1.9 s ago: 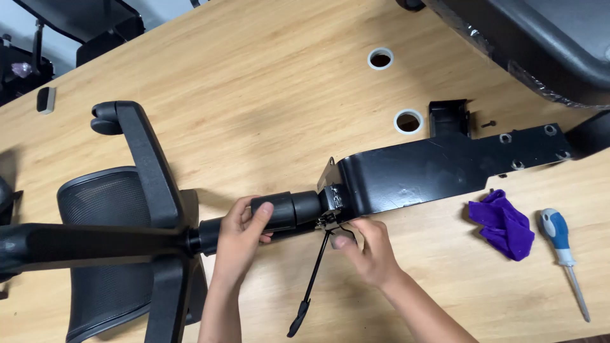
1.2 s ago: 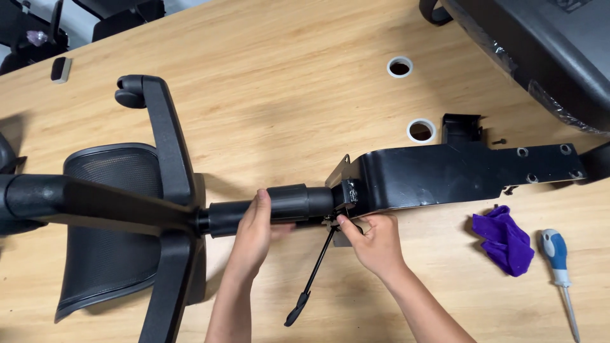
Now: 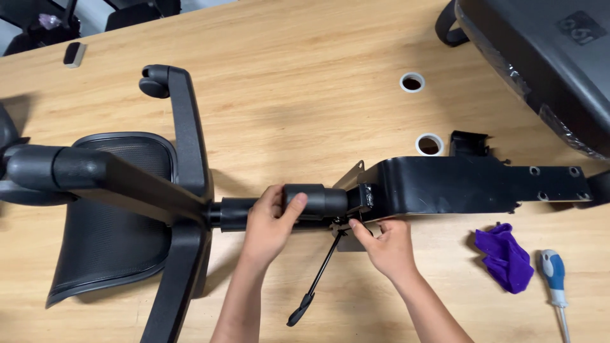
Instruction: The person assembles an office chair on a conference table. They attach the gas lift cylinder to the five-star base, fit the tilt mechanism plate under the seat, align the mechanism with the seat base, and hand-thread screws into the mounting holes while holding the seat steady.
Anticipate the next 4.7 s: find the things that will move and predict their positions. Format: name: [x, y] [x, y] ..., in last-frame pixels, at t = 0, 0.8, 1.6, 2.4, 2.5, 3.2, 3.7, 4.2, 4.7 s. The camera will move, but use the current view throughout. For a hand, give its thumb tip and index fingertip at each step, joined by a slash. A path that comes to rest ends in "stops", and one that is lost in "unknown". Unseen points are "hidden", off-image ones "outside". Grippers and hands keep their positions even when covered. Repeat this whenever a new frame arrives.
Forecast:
left hand: [302, 199]/[291, 182] [308, 205]/[297, 183] [310, 195]/[295, 180] [317, 200]/[299, 179] [310, 197]/[294, 189] [299, 193]/[293, 179] [292, 205]/[298, 188] [291, 195]/[289, 171] [315, 187]/[303, 188]

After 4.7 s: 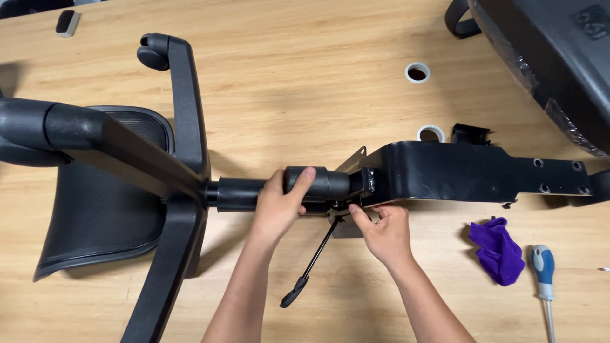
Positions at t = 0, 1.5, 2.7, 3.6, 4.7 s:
black chair base assembly with gas lift and tilt mechanism: [238, 194] [241, 194] [255, 191] stops
black cylindrical tension knob: [316, 184] [325, 185] stops
left hand: [311, 174]/[298, 175] [305, 202]/[309, 178] [324, 181]/[331, 162] [343, 196]/[339, 184] [339, 199]/[337, 186]

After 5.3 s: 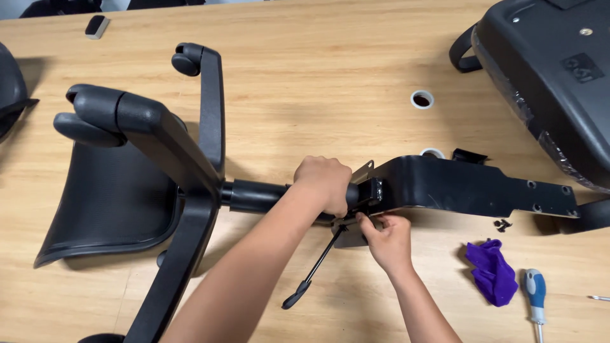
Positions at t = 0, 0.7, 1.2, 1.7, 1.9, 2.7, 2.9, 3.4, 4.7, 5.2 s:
black chair base assembly with gas lift and tilt mechanism: [257, 196] [283, 180] [284, 181] [278, 176] [269, 170] [291, 161] [294, 163] [161, 170] [188, 200] [247, 159]
black cylindrical tension knob: [335, 193] [337, 186] [343, 188] [332, 186] [337, 185] [347, 178] [342, 180] [313, 185] [311, 170] [311, 170]
left hand: [335, 214]/[332, 193] [339, 212]/[338, 195] [341, 211]/[340, 194] [347, 195]/[344, 185] [340, 215]/[334, 189] [366, 191]/[352, 172] [346, 179]/[331, 168] [339, 193]/[325, 173] [346, 213]/[337, 201] [349, 215]/[346, 207]
right hand: [359, 217]/[359, 217] [360, 218]/[359, 215] [360, 220]/[360, 216] [360, 219]/[359, 215] [357, 219]/[358, 216] [368, 219]/[368, 212] [369, 218]/[369, 211] [370, 217]/[370, 216] [369, 198]/[369, 198] [378, 201]/[379, 192]

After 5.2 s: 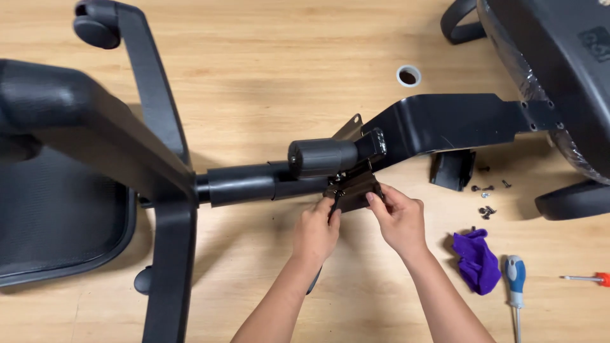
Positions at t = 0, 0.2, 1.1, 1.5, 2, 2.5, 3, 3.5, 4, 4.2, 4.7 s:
black chair base assembly with gas lift and tilt mechanism: [243, 183] [257, 183] [110, 290] outside [146, 263] [307, 223] [307, 223] [307, 223] [177, 257] [167, 246] [173, 244]
black cylindrical tension knob: [323, 157] [323, 157] [323, 157] [323, 157] [323, 157] [323, 157] [323, 157] [323, 157] [316, 179] [305, 173] [309, 171]
small silver screw: hidden hidden hidden hidden hidden [472, 204] [461, 205] [389, 223] [307, 173] [298, 171] [299, 170]
left hand: [337, 211]/[333, 201] [340, 210]/[335, 203] [315, 269]/[317, 237] [296, 252]/[295, 235] [352, 278]/[335, 249] [420, 226]/[419, 217] [425, 216]/[423, 214] [386, 224]/[385, 218] [305, 173]/[297, 169] [296, 174]/[292, 169] [297, 176]/[294, 167]
right hand: [370, 195]/[370, 185] [371, 195]/[370, 183] [371, 190]/[368, 180] [375, 193]/[372, 186] [385, 194]/[382, 189] [462, 196]/[463, 191] [444, 197]/[442, 195] [411, 224]/[407, 210] [317, 198]/[313, 147] [313, 190]/[307, 146] [318, 189]/[310, 145]

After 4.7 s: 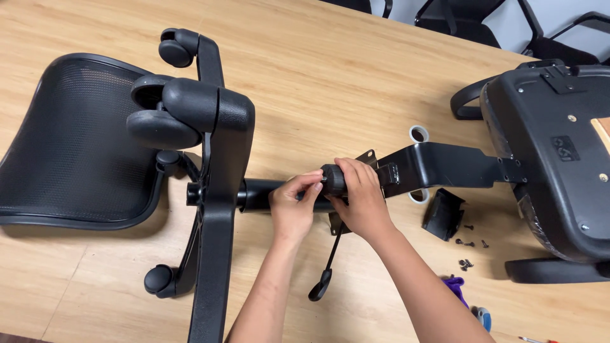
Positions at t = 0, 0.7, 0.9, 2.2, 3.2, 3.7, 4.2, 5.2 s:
black chair base assembly with gas lift and tilt mechanism: [259, 194] [280, 200] [277, 200] [272, 204] [275, 203] [275, 203] stops
left hand: [319, 183]/[320, 175] [321, 180]/[315, 167] [321, 180]/[316, 176] [316, 187]/[316, 182] [315, 185]/[315, 180] [325, 180]/[322, 178] [322, 180]/[319, 181] [332, 189]/[321, 184]

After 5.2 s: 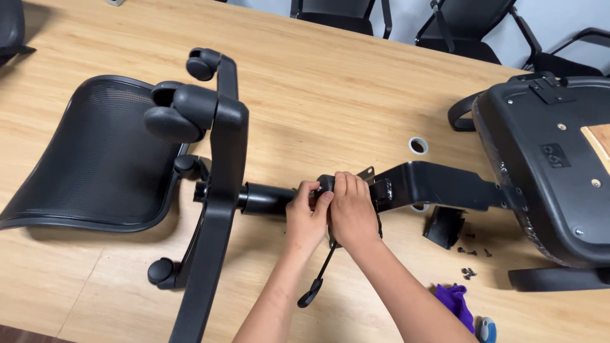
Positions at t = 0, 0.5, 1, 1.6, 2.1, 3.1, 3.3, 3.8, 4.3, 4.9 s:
black chair base assembly with gas lift and tilt mechanism: [267, 199] [271, 188] [273, 190] [289, 185] [289, 187] [266, 209] [265, 209] [262, 204] [237, 210] [263, 219]
black cylindrical tension knob: [330, 187] [331, 187] [347, 198] [360, 207] [362, 207] [340, 211] [338, 209] [329, 195] [324, 185] [324, 185]
left hand: [330, 191]/[320, 186] [328, 191]/[321, 183] [334, 192]/[326, 187] [347, 198]/[338, 191] [348, 200]/[338, 195] [329, 208]/[325, 189] [328, 203]/[321, 190] [323, 183]/[312, 178] [335, 183]/[304, 160] [250, 214]/[228, 198]
right hand: [333, 200]/[339, 173] [335, 207]/[342, 179] [429, 202]/[439, 192] [446, 219]/[453, 221] [446, 221]/[454, 212] [419, 193]/[424, 179] [415, 189]/[419, 177] [403, 162]/[406, 154] [412, 146]/[413, 148] [329, 196]/[340, 202]

